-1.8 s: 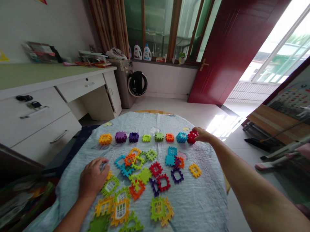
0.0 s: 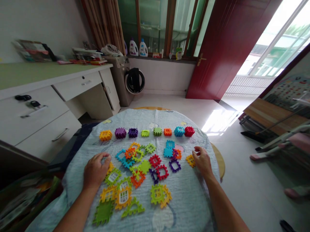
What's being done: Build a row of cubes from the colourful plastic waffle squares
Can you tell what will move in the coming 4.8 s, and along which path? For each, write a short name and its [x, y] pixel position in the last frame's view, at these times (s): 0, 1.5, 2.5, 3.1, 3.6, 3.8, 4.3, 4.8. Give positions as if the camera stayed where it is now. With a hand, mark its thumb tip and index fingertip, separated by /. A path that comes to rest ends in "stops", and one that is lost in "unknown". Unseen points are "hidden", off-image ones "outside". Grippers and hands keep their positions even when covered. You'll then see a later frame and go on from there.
yellow waffle square: [191, 160] [190, 160] [188, 161] [150, 166] [152, 166] [151, 166] [112, 140] [106, 133]
yellow waffle square: [110, 168] [110, 168] [108, 169] [143, 167] [150, 166] [150, 165] [111, 139] [105, 132]
left hand: [108, 157]/[109, 156] [107, 157]/[108, 154] [109, 174]/[108, 162] [144, 174]/[146, 160] [147, 172]/[153, 162] [147, 171]/[152, 164] [112, 146]/[115, 136] [103, 138]/[107, 129]
right hand: [193, 151]/[193, 149] [192, 155]/[190, 155] [184, 163]/[185, 156] [170, 156]/[172, 149] [188, 152]/[189, 150] stops

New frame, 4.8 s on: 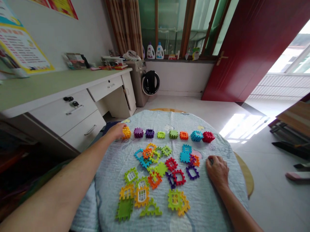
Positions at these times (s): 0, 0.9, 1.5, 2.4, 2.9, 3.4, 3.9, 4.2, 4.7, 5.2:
lime open-frame waffle square: [155, 156] [155, 156] [155, 156] [155, 156] [155, 156] [155, 157] [132, 163] [131, 165] stops
left hand: [124, 136]/[127, 128] [124, 137]/[128, 128] [128, 155]/[130, 151] [132, 157]/[134, 156] [140, 151]/[144, 147] [153, 161]/[158, 152] [131, 159]/[133, 156] [125, 161]/[127, 155] [135, 177]/[139, 172] [132, 181]/[140, 179]

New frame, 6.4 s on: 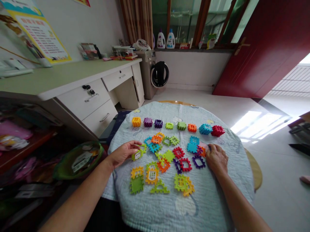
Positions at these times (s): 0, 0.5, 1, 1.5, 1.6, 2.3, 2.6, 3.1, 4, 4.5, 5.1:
lime open-frame waffle square: [143, 149] [143, 149] [143, 149] [143, 149] [143, 149] [171, 124] stops
lime waffle square with white window: [138, 155] [135, 152] [141, 147] [142, 147] [142, 147] [171, 122] stops
left hand: [139, 151]/[141, 145] [137, 159]/[140, 146] [139, 154]/[146, 144] [140, 154]/[146, 145] [140, 154]/[146, 146] [168, 128]/[170, 122] [168, 128]/[171, 124] [169, 129]/[174, 120] [175, 145]/[172, 144] [179, 145]/[175, 141] [173, 143]/[178, 136]

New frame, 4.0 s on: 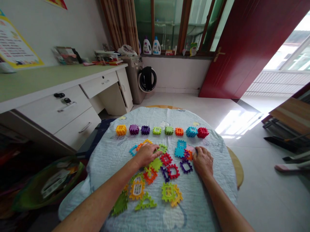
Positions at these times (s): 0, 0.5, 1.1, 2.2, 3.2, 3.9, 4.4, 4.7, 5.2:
green waffle square: [153, 150] [153, 150] [153, 150] [153, 150] [153, 150] [157, 156] [157, 155] [159, 149] [164, 137]
orange waffle square: [140, 148] [140, 148] [140, 148] [141, 151] [129, 149] [132, 148] stops
left hand: [161, 152]/[160, 151] [166, 151]/[163, 147] [160, 150]/[165, 141] [146, 151]/[147, 150] [142, 162]/[146, 151] [160, 161]/[158, 149] [154, 162]/[158, 148] [159, 155]/[162, 142] [164, 143]/[166, 133]

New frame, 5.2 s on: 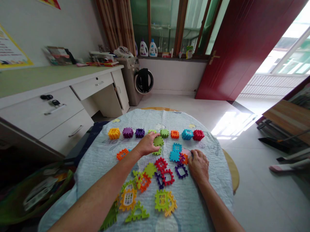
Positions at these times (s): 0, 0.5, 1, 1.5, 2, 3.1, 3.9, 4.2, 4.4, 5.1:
green waffle square: [158, 141] [166, 131] stops
left hand: [158, 147]/[161, 136] [163, 135]/[166, 127] [163, 136]/[167, 128] [163, 136]/[168, 128] [153, 142]/[154, 132] [123, 162]/[125, 155] [124, 154]/[124, 148] stops
right hand: [192, 156]/[191, 151] [192, 156]/[190, 151] [192, 157]/[190, 152] [192, 157]/[190, 152] [192, 157]/[191, 152] [190, 154]/[191, 152] [191, 155]/[191, 152] [191, 155]/[191, 154] [193, 154]/[192, 151] [157, 155]/[157, 148]

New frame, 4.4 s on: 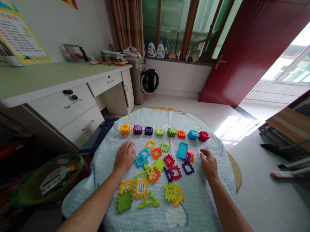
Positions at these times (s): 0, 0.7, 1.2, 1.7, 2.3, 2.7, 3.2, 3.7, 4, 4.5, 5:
green lattice waffle square: [165, 148] [164, 147] [174, 129] stops
solid blue waffle square: [182, 154] [182, 154] [182, 154] [182, 154] [182, 155] [189, 159] [192, 153] [191, 152] [191, 148] [192, 149] [194, 150]
blue window waffle square: [184, 147] [184, 147] [184, 147] [184, 147] [184, 147] [190, 152] [196, 149] [190, 150] [186, 151] [185, 151] [183, 151]
right hand: [199, 153]/[198, 150] [165, 152]/[165, 145] [175, 134]/[174, 126] [175, 133]/[174, 126] [181, 160]/[182, 151] [188, 163]/[190, 154] [194, 153]/[196, 147] [191, 156]/[191, 148] [189, 151]/[191, 146] [184, 154]/[181, 145] [189, 152]/[189, 148]

